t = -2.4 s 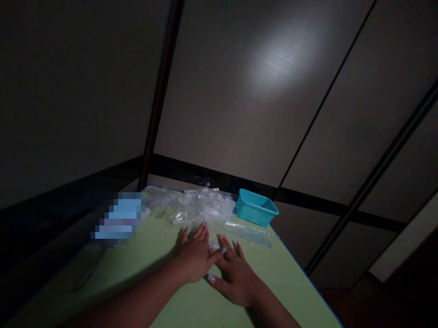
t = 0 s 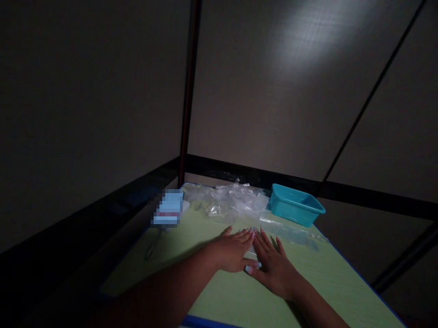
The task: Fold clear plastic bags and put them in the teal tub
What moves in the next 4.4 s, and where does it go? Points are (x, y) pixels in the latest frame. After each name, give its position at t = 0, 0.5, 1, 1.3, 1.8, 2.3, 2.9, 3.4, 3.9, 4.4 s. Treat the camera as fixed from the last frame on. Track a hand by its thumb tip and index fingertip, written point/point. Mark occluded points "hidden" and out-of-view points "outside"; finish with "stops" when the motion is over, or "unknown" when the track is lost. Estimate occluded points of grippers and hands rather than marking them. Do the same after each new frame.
folded clear plastic bag: (250, 253) (250, 249) (246, 244) (245, 243) (246, 243) (247, 242) (248, 244) (247, 245) (250, 242) (253, 228)
left hand: (258, 265)/(257, 234) (256, 260)/(253, 233) (244, 247)/(246, 231) (246, 249)/(241, 227) (247, 248)/(249, 232) (245, 246)/(246, 227) (244, 250)/(239, 237) (244, 252)/(238, 237) (248, 231)/(249, 225) (253, 230)/(252, 232)

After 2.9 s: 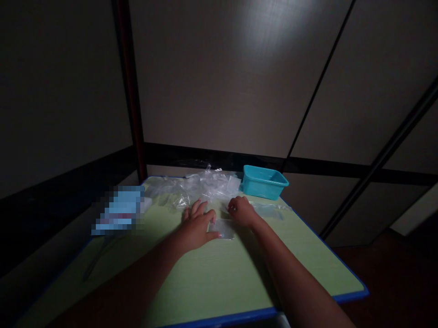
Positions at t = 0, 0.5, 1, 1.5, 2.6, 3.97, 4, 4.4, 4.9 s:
folded clear plastic bag: (222, 229) (221, 229) (222, 227) (224, 213) (251, 185) (290, 202) (278, 197) (226, 215) (223, 218)
teal plastic tub: (264, 183) (264, 183) (264, 183) (264, 183) (264, 183) (245, 219) (244, 218) (243, 211) (241, 213)
left hand: (217, 236)/(212, 224) (218, 237)/(211, 224) (219, 217)/(221, 210) (222, 215)/(223, 217) (216, 200)/(219, 215) (218, 205)/(228, 205) (218, 204)/(227, 203) (216, 200)/(221, 192) (216, 201)/(218, 190)
right hand: (229, 209)/(229, 210) (221, 221)/(228, 222) (226, 221)/(226, 218) (227, 206)/(231, 208) (256, 181)/(259, 183) (294, 192)/(287, 193) (288, 186)/(281, 185) (231, 209)/(231, 209) (223, 221)/(222, 204)

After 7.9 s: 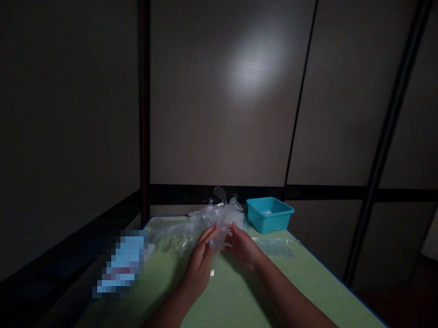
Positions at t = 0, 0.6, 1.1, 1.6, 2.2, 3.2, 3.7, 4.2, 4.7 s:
crumpled clear plastic bag: (219, 232) (252, 247) (252, 261) (249, 252) (255, 269) (257, 260) (248, 259) (248, 250) (244, 257)
left hand: (213, 242)/(220, 229) (221, 251)/(220, 238) (215, 241)/(216, 244) (202, 232)/(209, 237) (205, 236)/(207, 237) (209, 238)/(214, 237) (185, 226)/(202, 226) (200, 232)/(207, 226) (201, 232)/(204, 221)
right hand: (233, 223)/(222, 226) (226, 243)/(226, 245) (219, 261)/(223, 261) (229, 241)/(230, 244) (231, 237)/(233, 245) (235, 236)/(225, 238) (234, 235)/(225, 230) (236, 233)/(228, 225) (236, 232)/(227, 229)

